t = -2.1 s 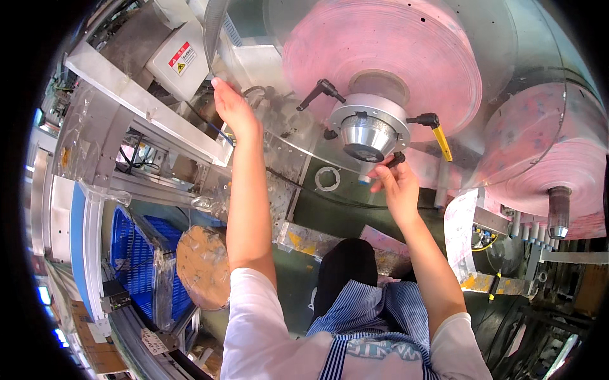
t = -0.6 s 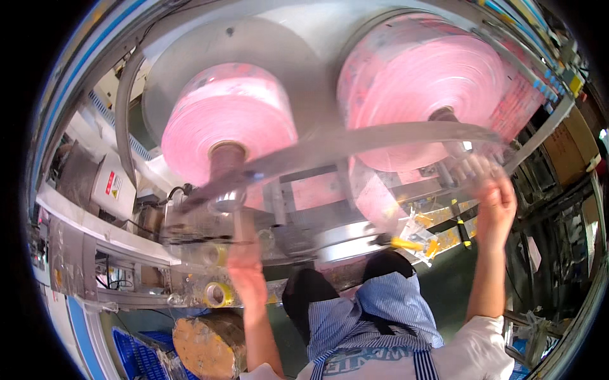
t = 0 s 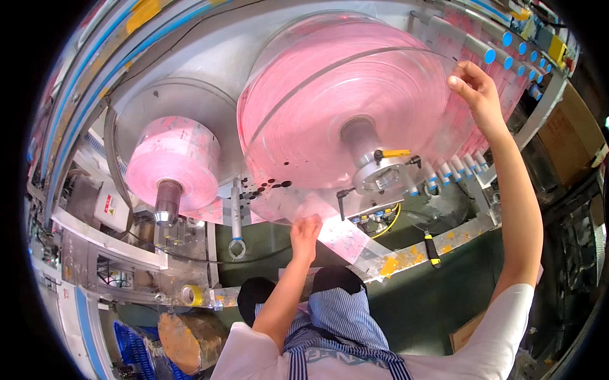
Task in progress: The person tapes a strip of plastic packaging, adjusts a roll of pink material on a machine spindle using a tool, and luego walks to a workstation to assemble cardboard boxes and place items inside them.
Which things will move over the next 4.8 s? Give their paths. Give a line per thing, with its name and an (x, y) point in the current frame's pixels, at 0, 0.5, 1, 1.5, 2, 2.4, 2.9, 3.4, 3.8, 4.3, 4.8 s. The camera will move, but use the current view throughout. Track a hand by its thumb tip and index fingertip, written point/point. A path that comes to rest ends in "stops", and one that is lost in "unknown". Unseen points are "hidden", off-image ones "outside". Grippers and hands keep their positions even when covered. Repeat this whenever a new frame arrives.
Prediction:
clear plastic disc with metal hub and levers: (371, 161) (367, 153) (376, 152) (374, 152) (368, 151) stops
left hand: (311, 220)/(310, 221) (307, 203)/(309, 206) (302, 194)/(286, 188) (299, 195)/(285, 196) (298, 193)/(284, 194) (302, 193)/(288, 194) (301, 191)/(287, 193) (298, 192)/(285, 194) (298, 192)/(286, 194) (283, 189)/(274, 188) (277, 187)/(270, 188)
right hand: (451, 80)/(455, 77) (435, 64)/(442, 65) (429, 137)/(438, 138) (413, 130)/(431, 132) (387, 135)/(393, 132) (392, 118)/(401, 113) (410, 115)/(423, 116) (415, 137)/(425, 145) (414, 138)/(422, 147) (420, 151)/(428, 153) (418, 153)/(431, 152)

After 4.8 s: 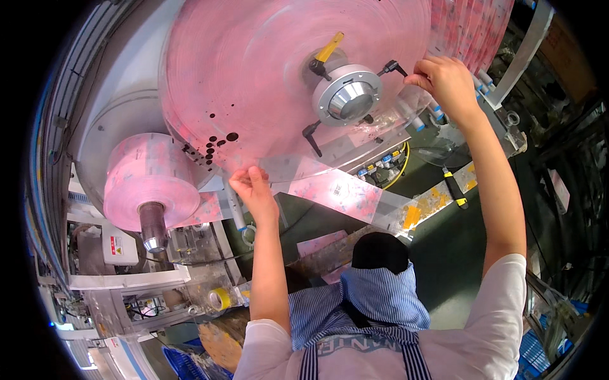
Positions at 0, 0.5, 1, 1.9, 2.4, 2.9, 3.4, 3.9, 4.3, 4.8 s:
clear plastic disc with metal hub and levers: (344, 90) (343, 90) (342, 80) (342, 87) (342, 87) (343, 88) (338, 82) (331, 72) (329, 69) (327, 66)
left hand: (252, 168)/(246, 171) (263, 164)/(232, 168) (254, 154)/(211, 159) (263, 112)/(219, 97) (238, 100)/(157, 88) (237, 104)/(160, 91) (243, 111)/(157, 110) (270, 109)/(215, 71) (278, 113)/(241, 63) (291, 114)/(270, 64)
right hand: (409, 78)/(425, 74) (383, 105)/(406, 93) outside (362, 125)/(372, 124) (319, 140)/(302, 157) (359, 128)/(359, 133) (369, 106)/(378, 105) (371, 79)/(381, 82) (375, 75)/(388, 78) (367, 65)/(376, 64)

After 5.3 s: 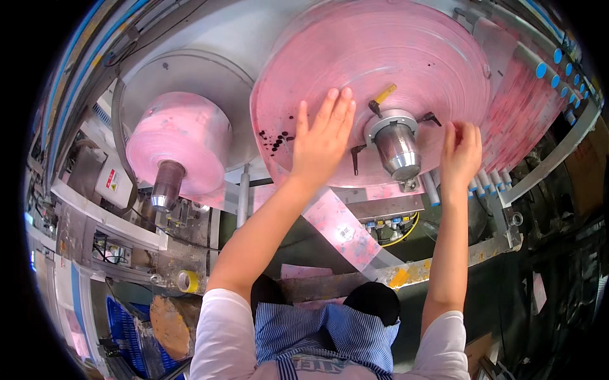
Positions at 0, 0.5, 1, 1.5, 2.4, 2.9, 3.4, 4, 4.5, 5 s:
left hand: (342, 142)/(351, 104) (345, 130)/(356, 105) (299, 78)/(287, 49) (302, 71)/(290, 39) (295, 67)/(285, 34) (295, 74)/(288, 43) (295, 59)/(291, 26) (354, 124)/(357, 134) (355, 113)/(370, 124) (345, 124)/(358, 132)
right hand: (443, 127)/(447, 121) (383, 117)/(392, 108) (363, 120)/(357, 139) (363, 114)/(349, 127) (357, 110)/(346, 128) (353, 110)/(347, 132) (359, 103)/(352, 122) (364, 118)/(379, 118) (365, 114)/(380, 119) (355, 129)/(367, 127)

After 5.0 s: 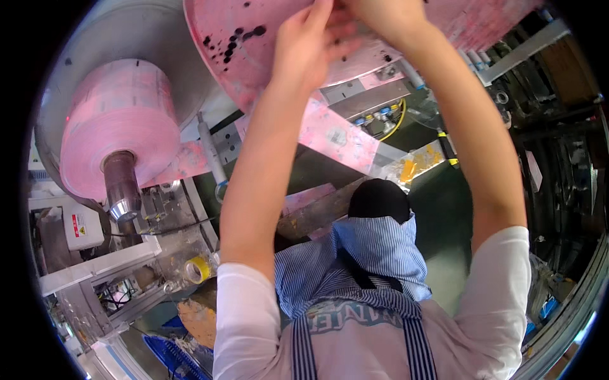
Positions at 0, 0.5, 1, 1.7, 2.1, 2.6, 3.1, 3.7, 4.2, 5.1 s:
yellow and black utility knife: (447, 149) (438, 141) (396, 156) (285, 255) (311, 235) (313, 259) outside hidden outside hidden
scrap of pink packaging film: (308, 199) (308, 199) (308, 199) (308, 199) (342, 234) (321, 250) outside outside outside hidden
left hand: (329, 12)/(343, 20) (265, 263)/(246, 251) (285, 309)/(259, 293) (297, 337)/(281, 336) (309, 344)/(294, 345) (286, 334)/(278, 334) (352, 378)/outside outside outside unknown
right hand: (341, 17)/(353, 13) (437, 149)/(445, 138) (399, 158)/(397, 147) (295, 252)/(282, 247) (326, 233)/(317, 225) (324, 258)/(321, 251) outside outside outside unknown

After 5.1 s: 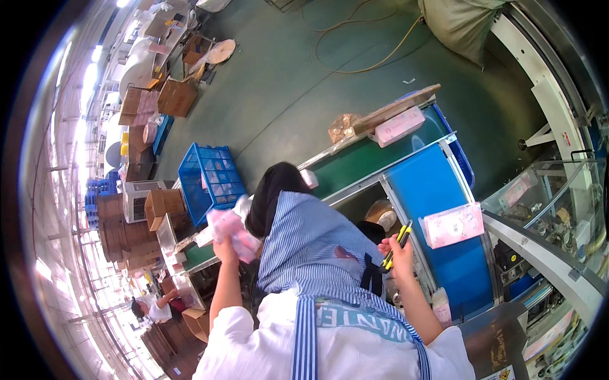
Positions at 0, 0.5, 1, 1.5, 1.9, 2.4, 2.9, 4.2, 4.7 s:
yellow and black utility knife: (397, 246) (424, 249) (398, 186) (454, 227) (440, 89) outside outside (410, 17) (315, 31)
scrap of pink packaging film: (233, 234) (270, 164) (265, 113) (276, 72) (321, 53) (346, 18) outside hidden hidden
left hand: (228, 232)/(225, 229) (265, 174)/(261, 168) (261, 111)/(260, 108) (275, 72)/(274, 70) (318, 58)/(321, 54) (345, 18)/(348, 19) outside (360, 33)/(356, 38) (320, 111)/(321, 114)
right hand: (392, 238)/(394, 237) (422, 252)/(424, 251) (395, 186)/(403, 185) (446, 213)/(448, 222) (435, 85)/(441, 88) outside (462, 5)/(463, 3) (415, 21)/(416, 21) (321, 33)/(323, 34)

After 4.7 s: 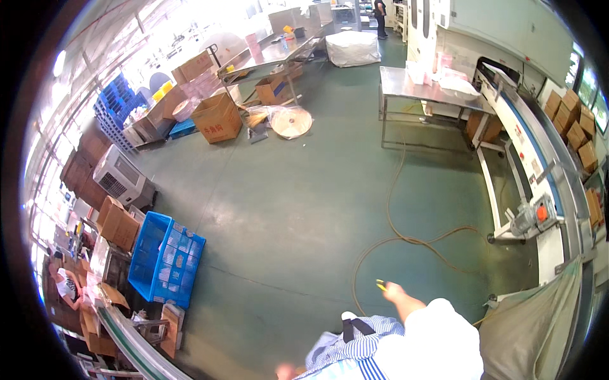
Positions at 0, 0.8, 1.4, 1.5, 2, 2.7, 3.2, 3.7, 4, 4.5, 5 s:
yellow and black utility knife: (383, 286) (353, 217) (243, 138) (240, 154) (212, 150) (144, 171) (125, 194) (124, 234) stops
left hand: (291, 362)/(290, 363) (217, 210)/(217, 210) (207, 209)/(209, 212) (193, 194)/(195, 196) (171, 155)/(172, 157) (139, 160)/(142, 160) (118, 180)/(119, 181) (116, 213)/(118, 216) (118, 202)/(118, 205) (120, 200)/(121, 202) (122, 210)/(125, 211)
right hand: (385, 293)/(386, 291) (338, 219)/(343, 217) (237, 138)/(239, 137) (232, 147)/(235, 147) (203, 144)/(205, 145) (141, 161)/(142, 163) (128, 182)/(129, 183) (134, 195)/(134, 194) (115, 214)/(115, 213) (101, 217)/(101, 218) (122, 228)/(124, 233)

